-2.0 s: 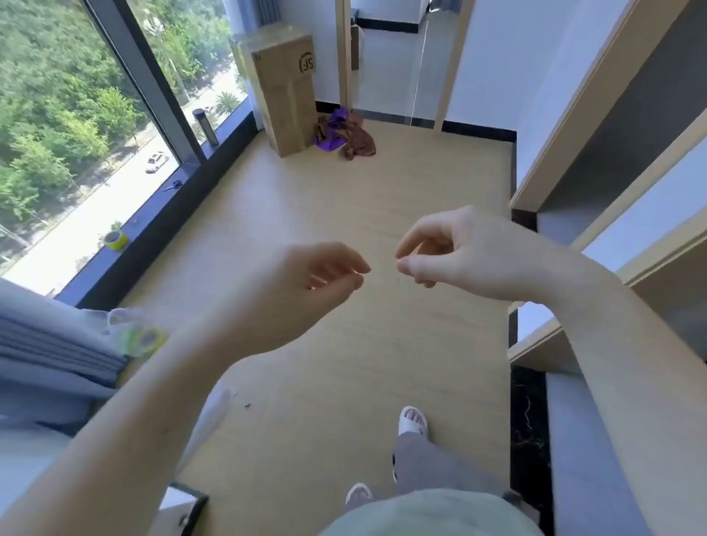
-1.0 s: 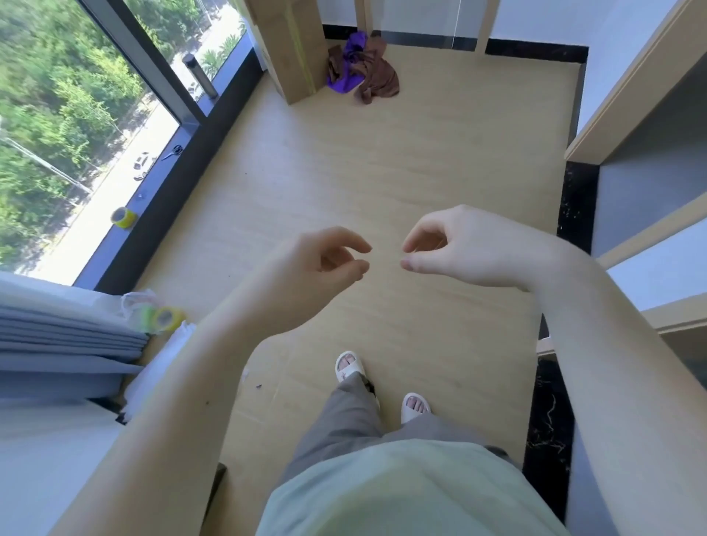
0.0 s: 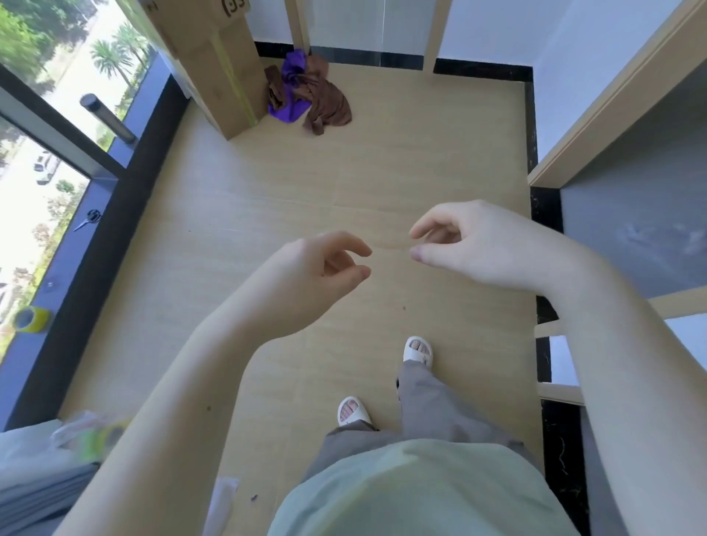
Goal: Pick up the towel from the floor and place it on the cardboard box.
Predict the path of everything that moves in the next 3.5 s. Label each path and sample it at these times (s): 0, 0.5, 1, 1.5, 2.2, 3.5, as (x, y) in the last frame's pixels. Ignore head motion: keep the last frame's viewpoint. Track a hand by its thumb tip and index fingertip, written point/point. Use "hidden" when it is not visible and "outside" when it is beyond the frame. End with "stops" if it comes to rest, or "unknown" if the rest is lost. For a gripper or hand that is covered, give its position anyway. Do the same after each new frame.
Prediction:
left hand: (369, 265)/(374, 254) (386, 88)/(388, 84) outside outside outside outside
right hand: (407, 247)/(406, 237) (410, 80)/(407, 81) (395, 0)/(392, 4) outside outside outside

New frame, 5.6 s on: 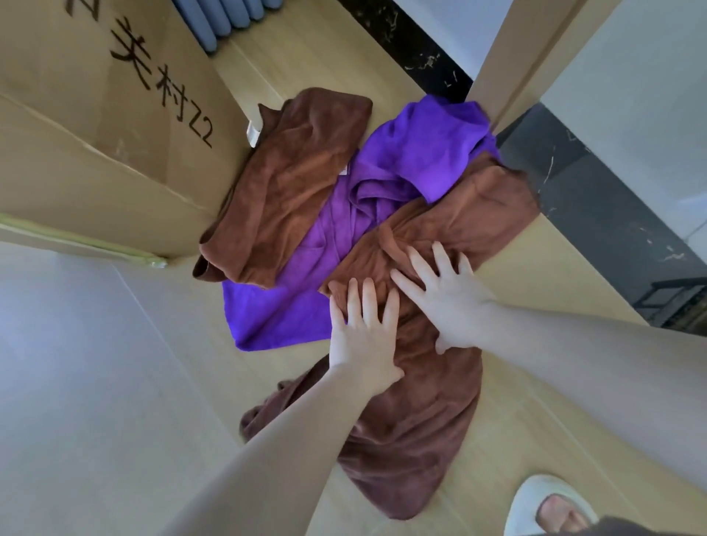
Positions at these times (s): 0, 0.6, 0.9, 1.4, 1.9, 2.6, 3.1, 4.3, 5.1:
left hand: (403, 366)/(389, 282) (386, 314)/(388, 295) (388, 340)/(393, 311) unknown
right hand: (417, 327)/(394, 253) (433, 295)/(415, 282) (478, 326)/(444, 305) unknown

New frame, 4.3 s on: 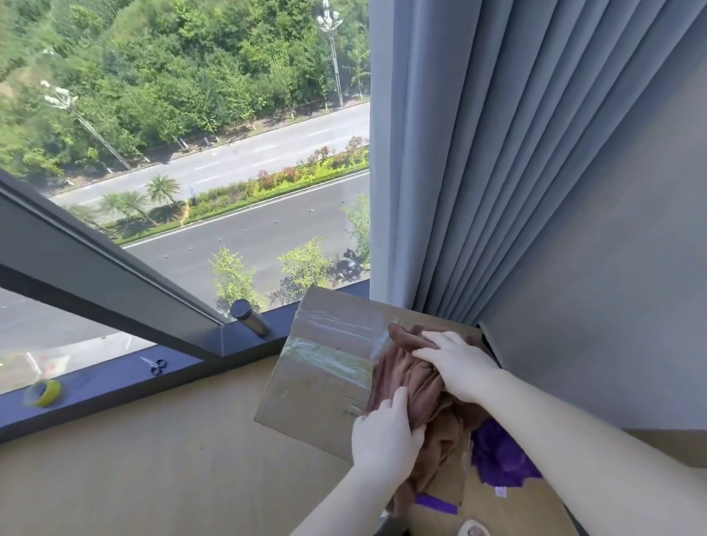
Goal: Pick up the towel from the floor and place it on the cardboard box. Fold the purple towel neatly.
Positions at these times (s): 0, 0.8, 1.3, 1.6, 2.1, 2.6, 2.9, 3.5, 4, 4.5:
large brown towel: (418, 392) (432, 388) (370, 420) stops
folded brown towel: (451, 417) (451, 417) (451, 417) (451, 417) (451, 417) (451, 417) (451, 417) (452, 416) (463, 434) (505, 461)
purple towel with white tag: (503, 455) (503, 455) (503, 455) (503, 455) (503, 455) (503, 455) (503, 455) (509, 446) (494, 460) (530, 490)
purple towel: (436, 504) (436, 504) (436, 504) (436, 504) (436, 504) (436, 504) (436, 504) (445, 483) (473, 508) outside
left hand: (424, 416)/(407, 384) (433, 409)/(429, 379) (557, 521)/(548, 494) (582, 518)/(565, 490) (519, 514)/(504, 484) (486, 487)/(480, 455) (473, 482)/(465, 447) (453, 475)/(451, 434) (476, 478)/(468, 447) (523, 525)/(514, 483)
right hand: (439, 371)/(410, 349) (457, 370)/(438, 328) (604, 463)/(581, 419) (632, 503)/(604, 458) (552, 500)/(545, 463) (498, 484)/(501, 450) (496, 481)/(500, 443) (478, 475)/(491, 436) (484, 476)/(486, 458) (535, 520)/(535, 500)

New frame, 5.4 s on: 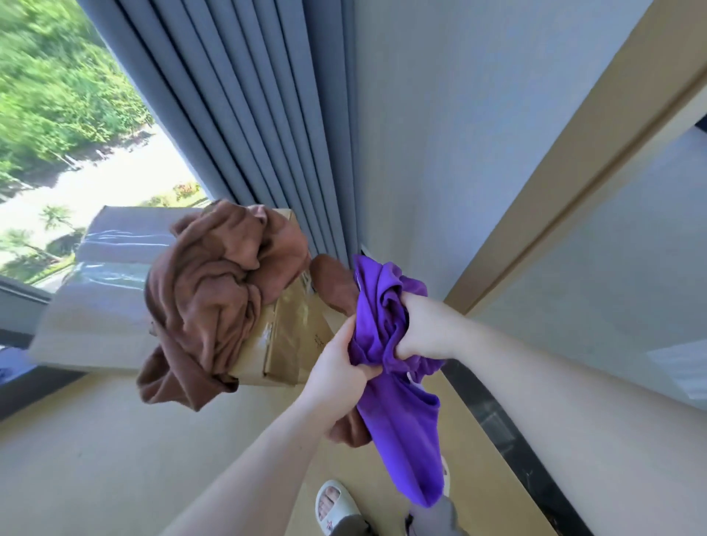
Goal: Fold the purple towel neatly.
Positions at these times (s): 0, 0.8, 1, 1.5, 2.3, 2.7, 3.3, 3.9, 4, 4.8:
folded brown towel: (337, 296) hidden hidden outside outside outside stops
purple towel with white tag: (387, 315) outside outside (99, 131) (83, 143) (74, 144) (39, 129) outside outside hidden
purple towel: (407, 431) hidden hidden outside outside hidden hidden hidden hidden hidden
left hand: (380, 364)/(377, 314) (101, 225)/(99, 121) (73, 261)/(75, 170) (154, 244)/(166, 200) (123, 225)/(124, 213) (136, 137)/(150, 138) (153, 125)/(171, 132) outside outside unknown
right hand: (398, 353)/(391, 323) (143, 194)/(140, 135) (111, 228)/(117, 176) (166, 224)/(187, 201) (182, 230)/(213, 194) (190, 203)/(214, 199) (157, 98)/(166, 111) outside outside unknown

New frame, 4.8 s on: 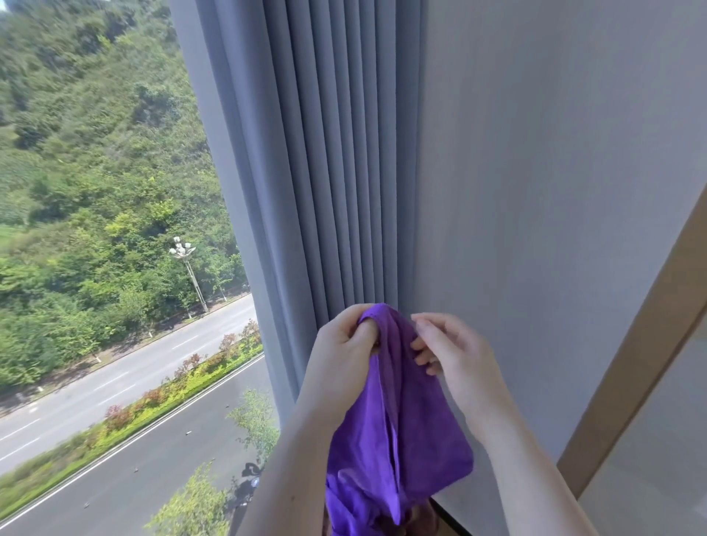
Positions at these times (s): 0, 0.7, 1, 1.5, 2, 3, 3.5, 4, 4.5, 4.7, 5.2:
purple towel with white tag: (398, 420) (380, 398) (385, 399) (386, 380) (394, 381) (415, 384) (415, 378) (435, 386) (437, 414) (427, 408) (425, 406)
left hand: (368, 323)/(397, 317) (351, 274)/(365, 274) (325, 305)/(338, 316) (294, 313)/(302, 300) (275, 302)/(279, 301) (288, 310)/(295, 302) (297, 300)/(303, 299) (319, 309)/(323, 306) (377, 322)/(384, 308) (401, 323)/(406, 309) (433, 325)/(437, 322)
right hand: (418, 324)/(408, 323) (421, 382)/(402, 377) (432, 336)/(420, 333) (489, 314)/(475, 298) (490, 308)/(476, 286) (526, 309)/(520, 304) (538, 303)/(532, 308) (549, 309)/(542, 312) (501, 337)/(476, 331) (483, 339)/(457, 334) (442, 329)/(421, 316)

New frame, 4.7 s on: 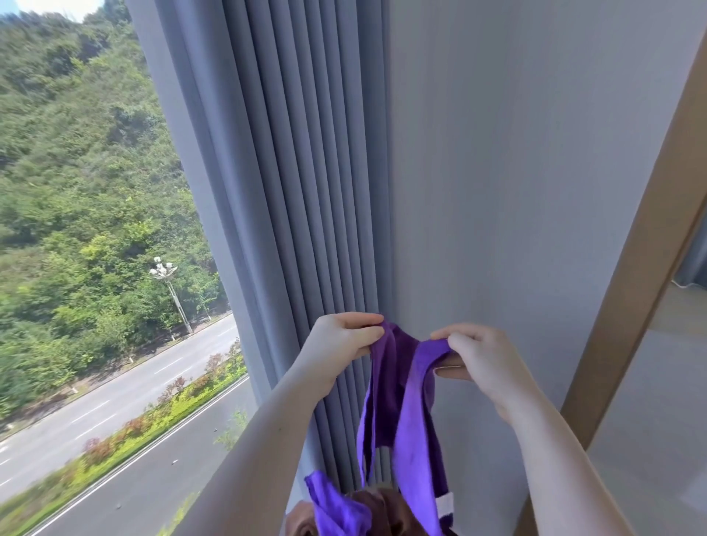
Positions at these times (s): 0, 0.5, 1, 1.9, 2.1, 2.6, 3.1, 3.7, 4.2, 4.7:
purple towel with white tag: (407, 414) (402, 413) (393, 419) (367, 397) (383, 412) (375, 399) (377, 380) (394, 409) (407, 407) (383, 369)
left hand: (378, 333)/(383, 320) (407, 333)/(412, 330) (389, 346)/(405, 345) (352, 330)/(361, 335) (372, 341)/(384, 344) (330, 327)/(339, 324) (310, 316)/(319, 306) (377, 329)/(370, 299) (415, 303)/(409, 310) (393, 243)/(385, 250)
right hand: (455, 344)/(431, 341) (415, 337)/(394, 326) (394, 369)/(397, 362) (386, 374)/(384, 360) (370, 365)/(375, 363) (416, 382)/(431, 386) (422, 321)/(416, 316) (391, 316)/(383, 312) (407, 333)/(417, 315) (408, 407)/(402, 391)

